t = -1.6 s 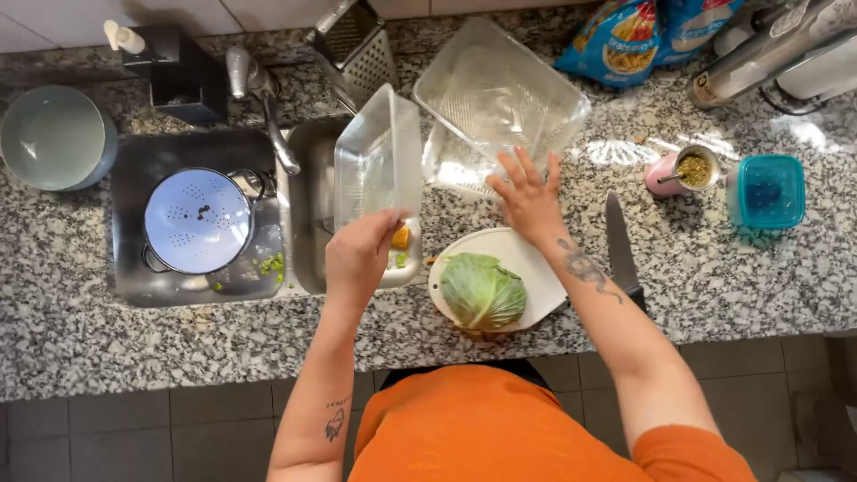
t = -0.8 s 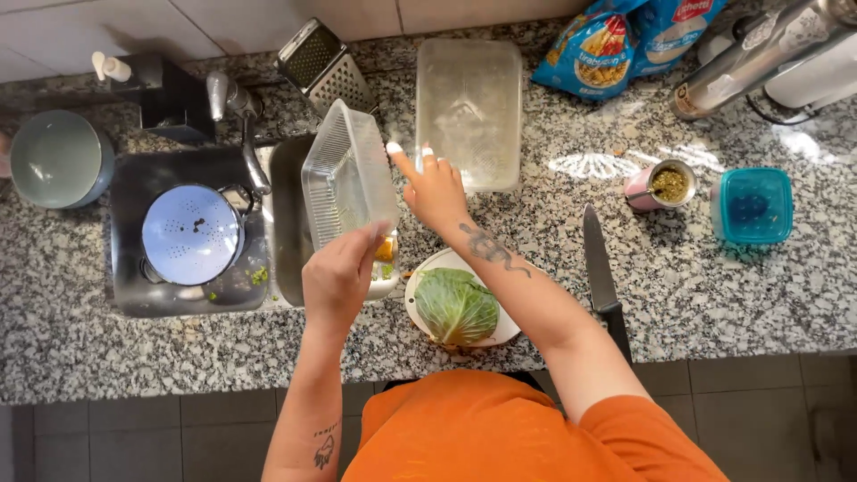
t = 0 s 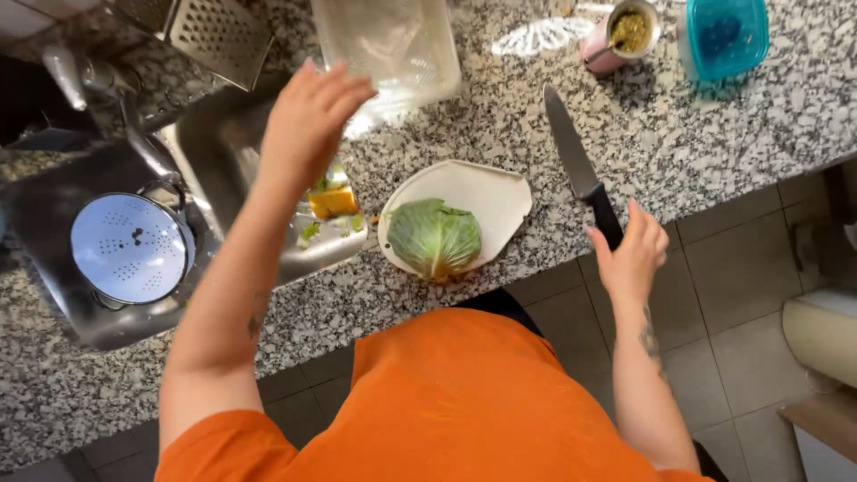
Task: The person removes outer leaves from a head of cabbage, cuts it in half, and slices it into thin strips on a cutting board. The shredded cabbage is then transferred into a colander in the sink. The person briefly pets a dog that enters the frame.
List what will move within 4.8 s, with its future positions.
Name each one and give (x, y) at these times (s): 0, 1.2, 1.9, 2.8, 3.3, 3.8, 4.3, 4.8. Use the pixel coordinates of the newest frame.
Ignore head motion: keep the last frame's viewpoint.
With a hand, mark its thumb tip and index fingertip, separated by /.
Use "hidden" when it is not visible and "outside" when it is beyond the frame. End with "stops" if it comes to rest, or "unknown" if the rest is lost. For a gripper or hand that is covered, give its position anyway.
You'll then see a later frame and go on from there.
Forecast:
green cabbage: (434, 240) (440, 248) (416, 245) (425, 212) (430, 210) (431, 205) (432, 203) (435, 199)
black-handled kitchen knife: (583, 171) (583, 171) (583, 171) (583, 171) (547, 231) (433, 262) (437, 254) (417, 233)
large dark green cabbage leaf: hidden hidden (429, 240) (414, 274) (418, 278) (414, 273) (413, 260) (413, 239)
left hand: (345, 109)/(376, 92) (454, 302)/(446, 217) (424, 274)/(424, 251) (417, 266)/(382, 254) (423, 270)/(395, 263) (415, 265)/(394, 251) (399, 265)/(397, 258) (405, 258)/(401, 258)
right hand: (590, 229)/(632, 203) (461, 223)/(461, 216) (428, 285)/(435, 220) (513, 232)/(552, 183) (541, 277)/(562, 249) (450, 291)/(458, 280) (453, 279)/(460, 278) (435, 256)/(444, 253)

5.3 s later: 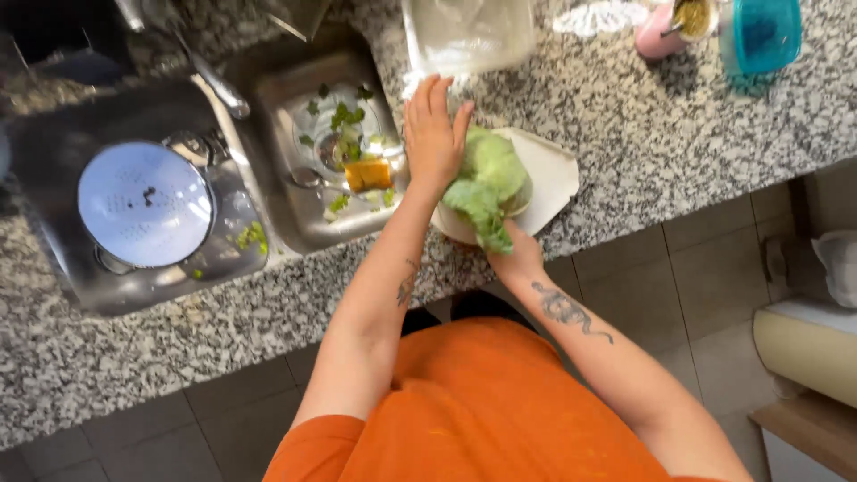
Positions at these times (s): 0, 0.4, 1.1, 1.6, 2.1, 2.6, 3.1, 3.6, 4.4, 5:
green cabbage: (493, 171) (493, 171) (493, 171) (493, 171) (493, 171) (504, 165) (490, 187) (489, 190) (493, 190) (496, 190)
black-handled kitchen knife: hidden hidden (463, 195) (575, 201) (628, 173) (619, 135) stops
large dark green cabbage leaf: (479, 214) (479, 214) (445, 278) (415, 265) (305, 153) stops
green cabbage leaf: hidden hidden hidden hidden hidden hidden (456, 181) (375, 154) (351, 136) (351, 136)
left hand: (467, 107)/(451, 81) (474, 107)/(468, 100) (455, 260)/(435, 214) (392, 248)/(392, 240) (484, 189)/(452, 145) (483, 135)/(477, 126) (502, 208)/(470, 167) (389, 169)/(331, 155) (486, 163)/(475, 149) (541, 184)/(536, 162)
right hand: (488, 230)/(488, 235) (497, 238)/(491, 237) (467, 222)/(478, 216) (557, 248)/(563, 258) (619, 221)/(645, 201) (520, 210)/(548, 166) (516, 223)/(525, 166) (501, 212)/(527, 160) (498, 224)/(544, 166) (540, 270)/(546, 233)

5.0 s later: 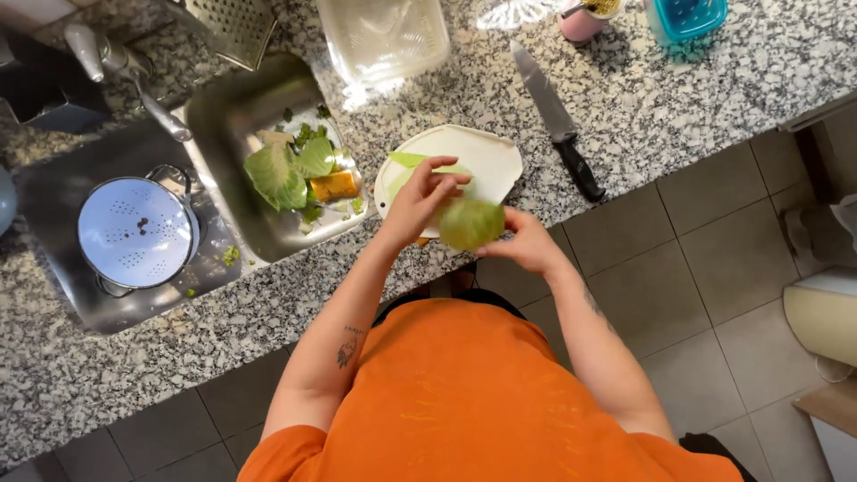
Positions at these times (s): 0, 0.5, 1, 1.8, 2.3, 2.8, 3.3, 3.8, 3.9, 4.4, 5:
green cabbage: (431, 190) (430, 195) (430, 195) (427, 208) (429, 203) (430, 188) (426, 195) (421, 205) (420, 209) (415, 212) (400, 202)
round light green cabbage leaf: (470, 224) (473, 261) (324, 220) stops
large pale cabbage leaf: hidden hidden hidden hidden hidden hidden hidden (431, 193) (431, 192) (427, 217) (414, 235)
left hand: (454, 178)/(454, 159) (476, 295)/(461, 246) (386, 207)/(373, 191) (408, 231)/(383, 179) (396, 201)/(397, 181) (407, 183)/(398, 173) (413, 188)/(399, 188) (424, 217)/(407, 194) (423, 220)/(403, 188) (428, 236)/(415, 200) (444, 257)/(437, 231)
right hand: (475, 260)/(479, 225) (475, 292)/(472, 264) (452, 204)/(487, 181) (446, 248)/(482, 175) (452, 215)/(474, 176) (449, 193)/(467, 167) (463, 175)/(466, 171) (445, 191)/(455, 183) (454, 194)/(462, 188) (448, 206)/(449, 199) (440, 228)/(431, 179)

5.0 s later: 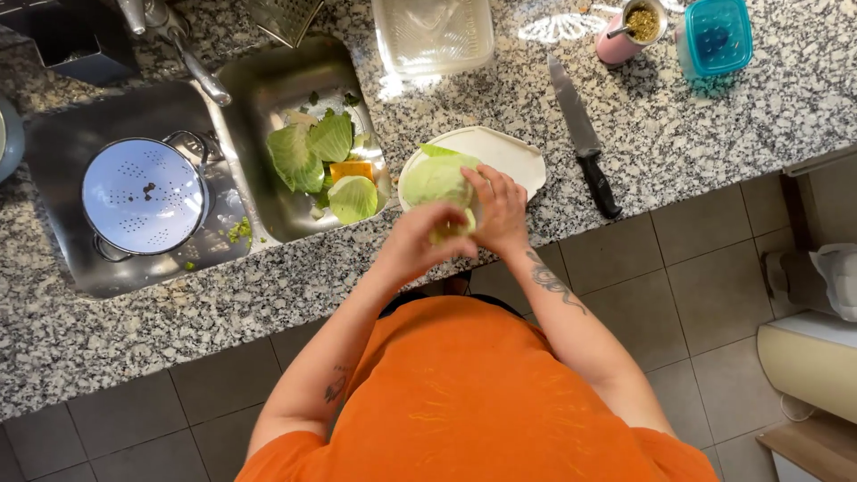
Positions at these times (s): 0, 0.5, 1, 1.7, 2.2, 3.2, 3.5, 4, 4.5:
green cabbage: (439, 186) (438, 178) (438, 178) (438, 178) (438, 178) (438, 178) (464, 166) (472, 190) (462, 175)
black-handled kitchen knife: (583, 138) (583, 138) (583, 138) (583, 138) (583, 138) (583, 138) (583, 133) (628, 215) (565, 192)
large pale cabbage leaf: (449, 221) (444, 254) (450, 247) (435, 176) (435, 175) (313, 141) (340, 126) stops
left hand: (476, 245)/(472, 219) (431, 297)/(449, 272) (417, 278)/(437, 273) (420, 153)/(416, 142) (420, 154)/(414, 144) (389, 184)/(367, 118) (490, 217)/(456, 134) (477, 227)/(458, 172) (418, 189)/(491, 131)
right hand: (462, 220)/(463, 170) (483, 227)/(468, 200) (480, 249)/(476, 248) (449, 197)/(462, 193) (458, 177)/(461, 195) (551, 150)/(552, 144) (588, 192)/(610, 175) (612, 224)/(625, 217) (575, 233)/(580, 223)

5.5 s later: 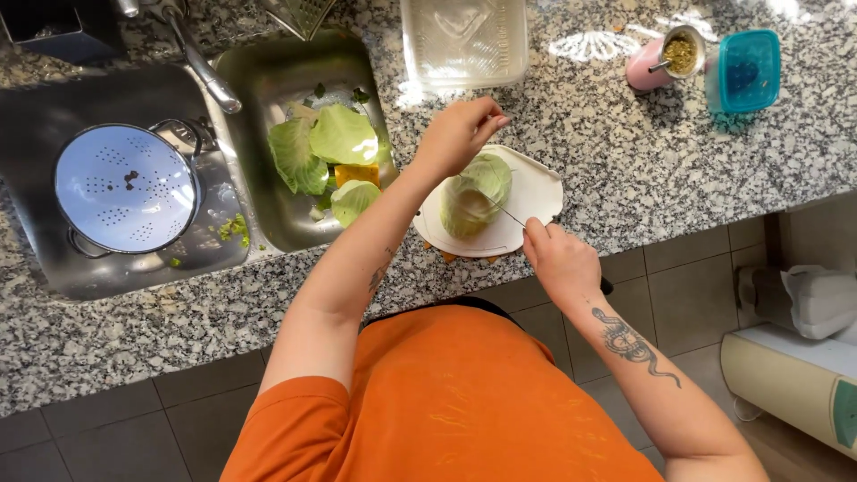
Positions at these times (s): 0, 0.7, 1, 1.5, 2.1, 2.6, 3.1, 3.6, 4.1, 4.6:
green cabbage: (475, 195) (475, 195) (478, 196) (482, 192) (475, 219) (475, 219) (475, 219) (475, 219) (479, 212) (452, 211)
cabbage half: hidden hidden hidden hidden (507, 184) (493, 185) (491, 178) (554, 117) (544, 115) (544, 115)
black-handled kitchen knife: (512, 218) (495, 201) (488, 197) (489, 189) (608, 207) (570, 254) (569, 255) (645, 292) (638, 246) (534, 181)
left hand: (505, 119)/(500, 122) (499, 120)/(488, 129) (494, 122)/(481, 127) (497, 127)/(486, 125) (480, 193)/(536, 169) (475, 188)/(516, 171) (470, 173)/(515, 161) (554, 138)/(574, 113) (531, 255)/(505, 175) (493, 234)/(458, 196)
right hand: (527, 236)/(538, 238) (522, 233)/(536, 235) (513, 228)/(524, 229) (510, 221)/(521, 224) (600, 252)/(608, 255) (591, 278)/(593, 276) (603, 286)/(597, 281) (635, 313)/(651, 324) (597, 284)/(612, 284) (501, 223)/(512, 207)

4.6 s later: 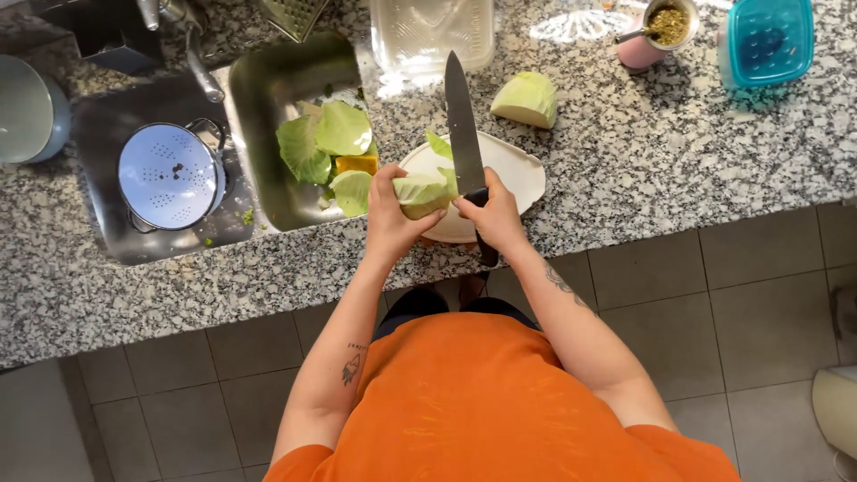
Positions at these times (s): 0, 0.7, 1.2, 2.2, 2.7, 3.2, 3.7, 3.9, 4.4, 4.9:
green cabbage: (422, 194) (433, 183) (442, 199) (424, 190) (442, 193) (435, 197) (428, 199) (429, 206) (429, 206) (429, 191)
black-handled kitchen knife: (467, 154) (481, 205) (499, 212) (502, 210) (468, 214) (484, 184) (529, 130) (529, 124) (579, 186) (454, 201)
narrow cabbage leaf strip: (438, 145) (438, 145) (438, 145) (438, 145) (438, 145) (438, 145) (438, 145) (452, 160) (503, 162) (503, 162)
small cabbage leaf scrap: hidden hidden hidden hidden hidden (458, 204) (498, 179) (500, 163) (508, 162) (508, 162)
left hand: (443, 211)/(403, 172) (438, 218)/(414, 153) (417, 214)/(450, 175) (431, 218)/(412, 171) (447, 216)/(444, 167) (439, 219)/(435, 176) (437, 219)/(432, 175) (451, 165)/(449, 152) (489, 153)/(495, 133) (432, 217)/(417, 151)
right hand: (453, 201)/(466, 185) (488, 252)/(494, 246) (493, 262)/(503, 257) (499, 262)/(508, 255) (472, 269)/(482, 259) (465, 238)/(493, 212) (502, 185)/(524, 181) (509, 177)/(531, 172) (546, 230)/(563, 243) (462, 254)/(472, 247)

